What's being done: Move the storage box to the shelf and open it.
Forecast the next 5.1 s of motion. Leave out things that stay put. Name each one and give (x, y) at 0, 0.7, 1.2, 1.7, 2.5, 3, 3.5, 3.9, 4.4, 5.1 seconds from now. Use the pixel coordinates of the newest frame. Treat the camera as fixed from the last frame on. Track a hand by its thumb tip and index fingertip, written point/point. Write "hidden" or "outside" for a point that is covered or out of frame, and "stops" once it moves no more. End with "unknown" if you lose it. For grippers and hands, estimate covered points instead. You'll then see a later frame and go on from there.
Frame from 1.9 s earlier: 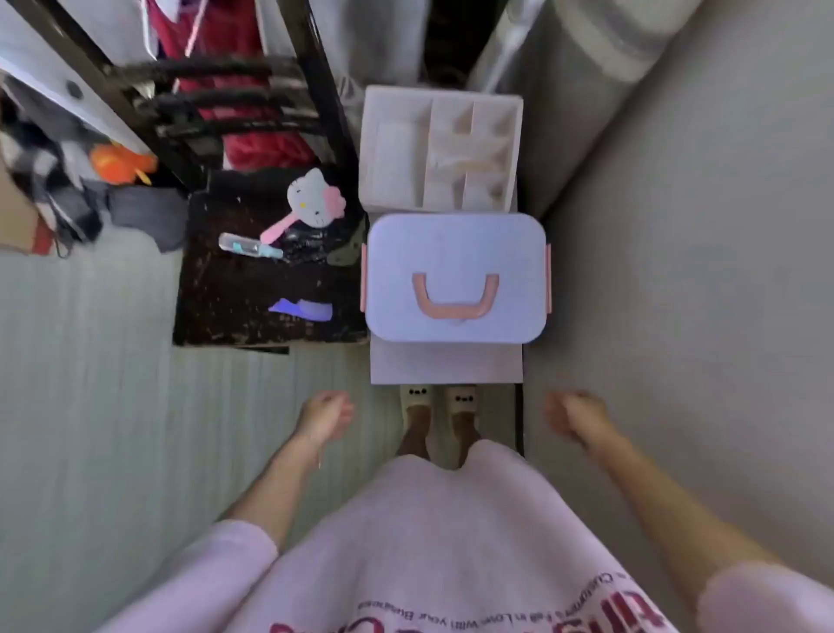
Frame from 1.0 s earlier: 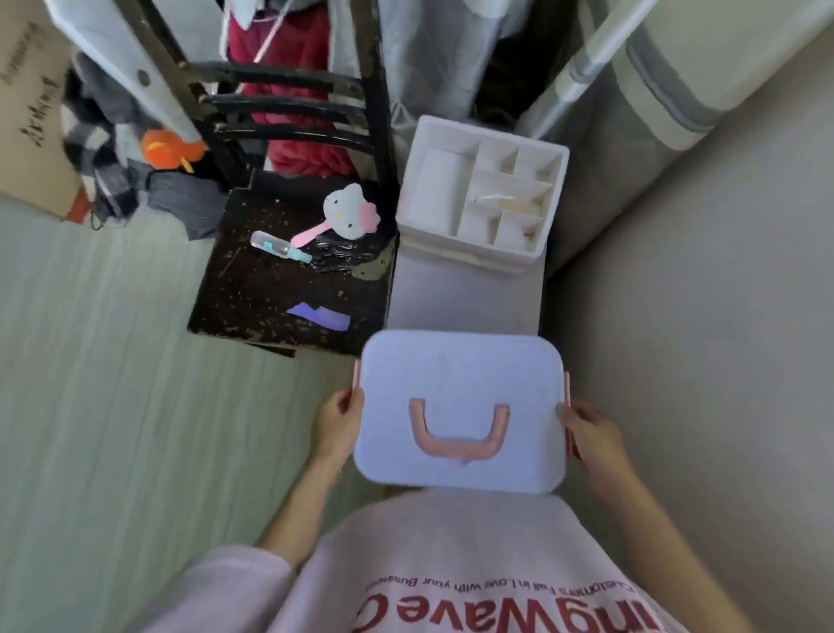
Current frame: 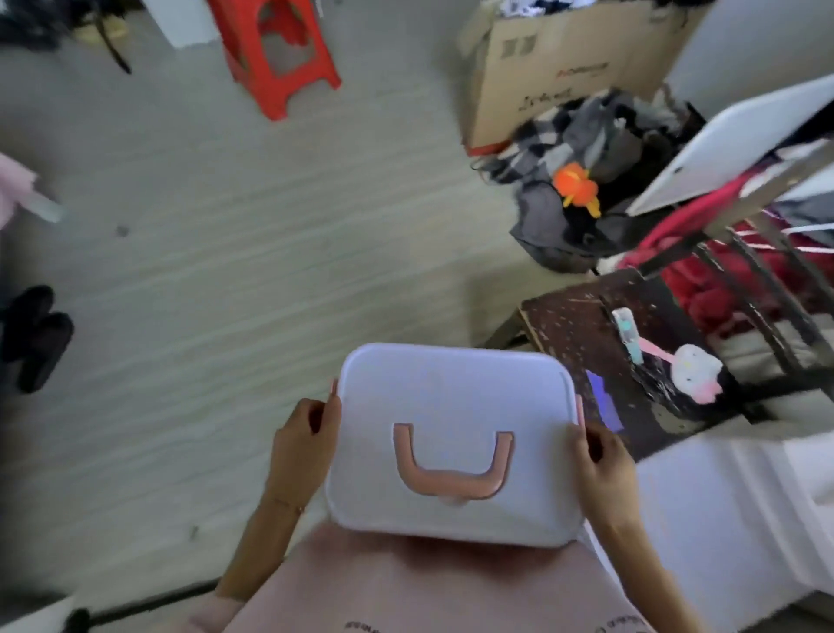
white box lid with pink handle: (453, 445) (261, 233) (185, 131) (82, 27) outside outside outside outside outside outside
left hand: (332, 389)/(332, 421) (141, 250)/(159, 283) (78, 159)/(100, 184) outside outside outside outside outside outside outside
right hand: (570, 418)/(571, 445) (338, 175)/(339, 180) (244, 78)/(247, 85) outside outside outside outside outside outside outside

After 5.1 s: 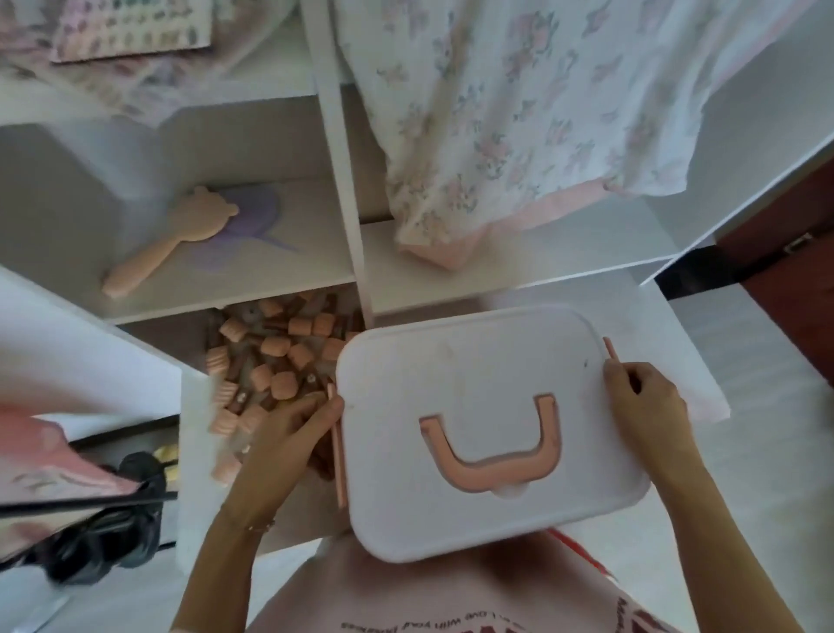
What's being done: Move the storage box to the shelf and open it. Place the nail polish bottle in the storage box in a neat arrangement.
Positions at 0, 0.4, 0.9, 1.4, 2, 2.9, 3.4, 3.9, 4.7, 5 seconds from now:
white box lid with pink handle: (489, 431) (549, 383) (546, 370) (546, 370) (552, 375) (564, 385) (535, 292) (544, 265) (558, 241) (560, 242)
left hand: (340, 398)/(351, 418) (436, 350)/(430, 347) (406, 357)/(420, 368) (407, 338)/(391, 318) (520, 329)/(474, 300) (454, 337)/(428, 313) (436, 294)/(436, 291) (458, 254)/(467, 274) (490, 248)/(472, 241) (535, 300)/(527, 297)
right hand: (607, 358)/(599, 378) (663, 304)/(659, 338) (655, 289)/(657, 316) (656, 288)/(650, 281) (576, 423)/(541, 349) (578, 323)/(555, 325) (568, 267)/(552, 262) (557, 319)/(540, 286) (576, 271)/(560, 254) (619, 297)/(618, 277)

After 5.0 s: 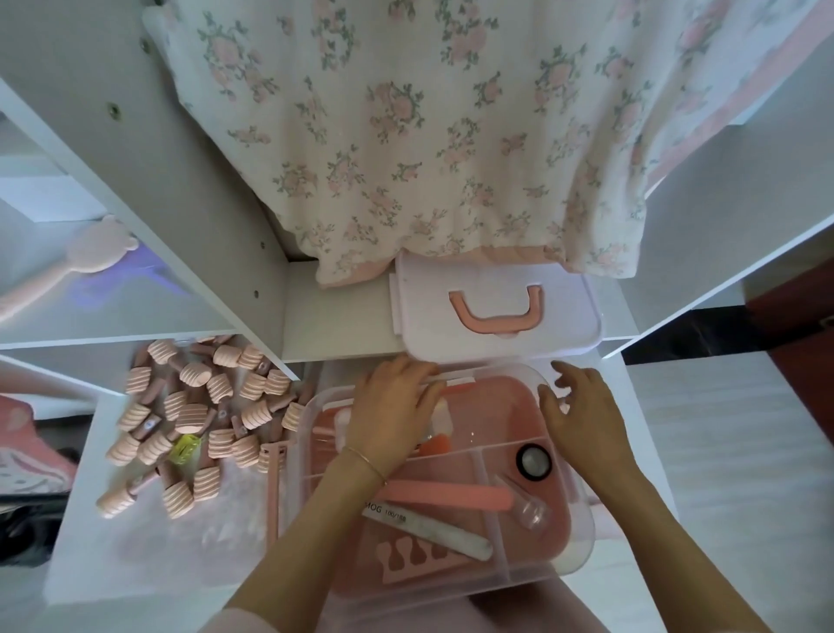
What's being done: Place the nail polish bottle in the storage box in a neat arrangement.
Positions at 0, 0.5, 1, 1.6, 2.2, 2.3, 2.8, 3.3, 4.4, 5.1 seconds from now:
clear tray of manicure tools: (440, 486) (409, 485) (397, 485) (394, 484) (414, 476) (418, 476) (429, 481) (432, 477) (443, 487) (446, 484)
pink storage box base: (438, 488) (438, 488) (438, 488) (438, 488) (438, 488) (438, 488) (438, 488) (438, 488) (438, 488) (418, 507)
left hand: (437, 378)/(436, 370) (410, 372)/(418, 368) (570, 422)/(535, 385) (549, 413)/(531, 378) (512, 408)/(505, 386) (471, 405)/(466, 385) (288, 458)/(282, 468) (236, 510)/(254, 500) (236, 494)/(244, 476) (286, 463)/(283, 447)
right hand: (540, 386)/(548, 361) (575, 415)/(566, 375) (577, 452)/(569, 431) (538, 467)/(538, 443) (589, 423)/(575, 400) (569, 419)/(553, 394) (382, 437)/(366, 412) (254, 448)/(269, 424) (291, 470)/(292, 447) (414, 475)/(404, 475)

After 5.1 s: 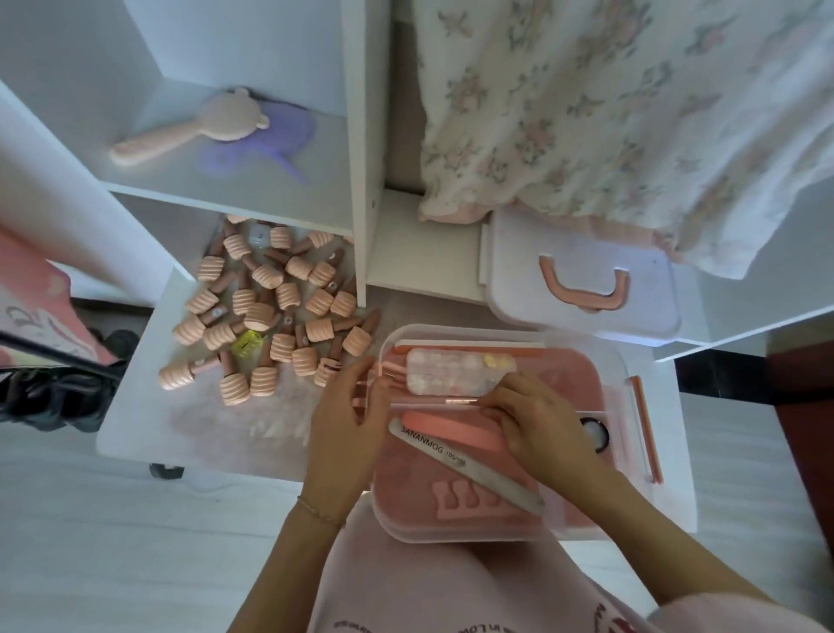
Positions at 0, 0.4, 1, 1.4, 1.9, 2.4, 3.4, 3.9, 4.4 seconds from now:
clear tray of manicure tools: (502, 433) (512, 408) (589, 323) (585, 301) (589, 301) (603, 301) (615, 303) stops
pink storage box base: (493, 441) (504, 438) (505, 441) (487, 457) (482, 464) (482, 464) (476, 465) (391, 488) (378, 495)
pink ribbed nail polish bottle: (180, 375) (180, 375) (180, 375) (180, 375) (180, 375) (180, 375) (180, 375) (180, 375) (175, 354)
left hand: (385, 367)/(389, 350) (385, 330)/(390, 308) (451, 313)/(454, 331) (445, 357)/(449, 360) (494, 326)/(467, 290) (540, 339)/(495, 279) (364, 414)/(351, 395) (271, 428)/(275, 401) (199, 361)/(195, 349)
right hand: (490, 412)/(480, 410) (512, 372)/(494, 370) (593, 287)/(570, 290) (596, 277)/(575, 278) (593, 282)/(585, 265) (577, 368)/(573, 369) (440, 394)/(426, 362) (345, 380)/(335, 368) (355, 327)/(364, 330)

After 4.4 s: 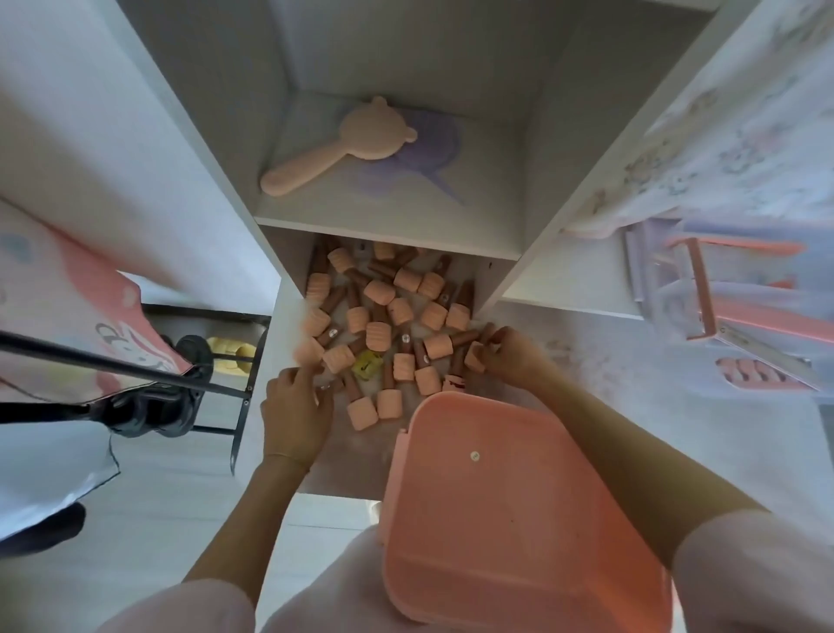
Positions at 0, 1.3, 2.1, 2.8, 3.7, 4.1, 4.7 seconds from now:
pink storage box base: (528, 522) (532, 514) (536, 506) (540, 518) (535, 503) stops
pink ribbed nail polish bottle: (478, 356) (447, 428) (435, 412) stops
pink ribbed nail polish bottle: (300, 381) (395, 409) (384, 405) (454, 436) (443, 436) (439, 431) (436, 427)
left hand: (326, 388)/(318, 374) (423, 399)/(417, 393) (409, 395)/(408, 398) (444, 412)/(447, 388) (405, 406)/(417, 400) stops
right hand: (478, 344)/(482, 345) (445, 437)/(445, 405) (441, 427)/(455, 407) (447, 440)/(451, 422) (453, 448)/(453, 431) (448, 442)/(445, 426) (444, 439)/(443, 424)

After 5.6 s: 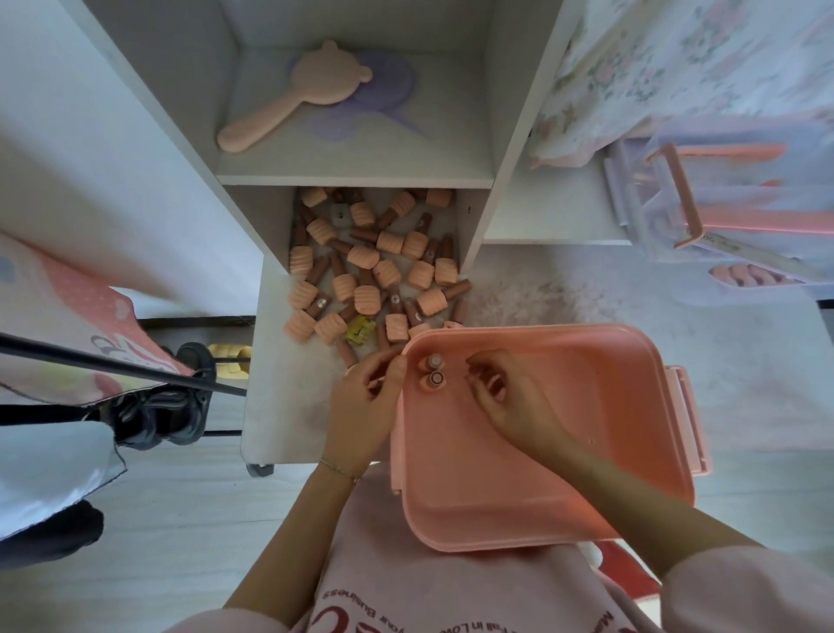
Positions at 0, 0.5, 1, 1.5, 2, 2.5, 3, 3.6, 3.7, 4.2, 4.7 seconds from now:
pink ribbed nail polish bottle: (434, 300) (434, 300) (437, 302) (425, 258) (485, 397) (469, 411) (448, 401) (454, 403) (454, 402) (436, 396) (436, 398)
pink ribbed nail polish bottle: (301, 325) (298, 324) (298, 324) (304, 324) (362, 356) (376, 370) stops
left hand: (400, 355)/(413, 348) (301, 321)/(298, 309) (307, 322)/(282, 308) (314, 322)/(303, 308) (378, 346)/(369, 320) (404, 359)/(383, 333) (399, 361)/(386, 342) stops
right hand: (470, 377)/(466, 363) (447, 279)/(432, 269) (435, 300)/(423, 280) (420, 271)/(413, 247) (494, 412)/(492, 399) (472, 418)/(465, 395) (464, 416)/(460, 401) (464, 412)/(456, 395) (460, 412)/(456, 397) (443, 404)/(444, 393) (444, 406)/(447, 395)

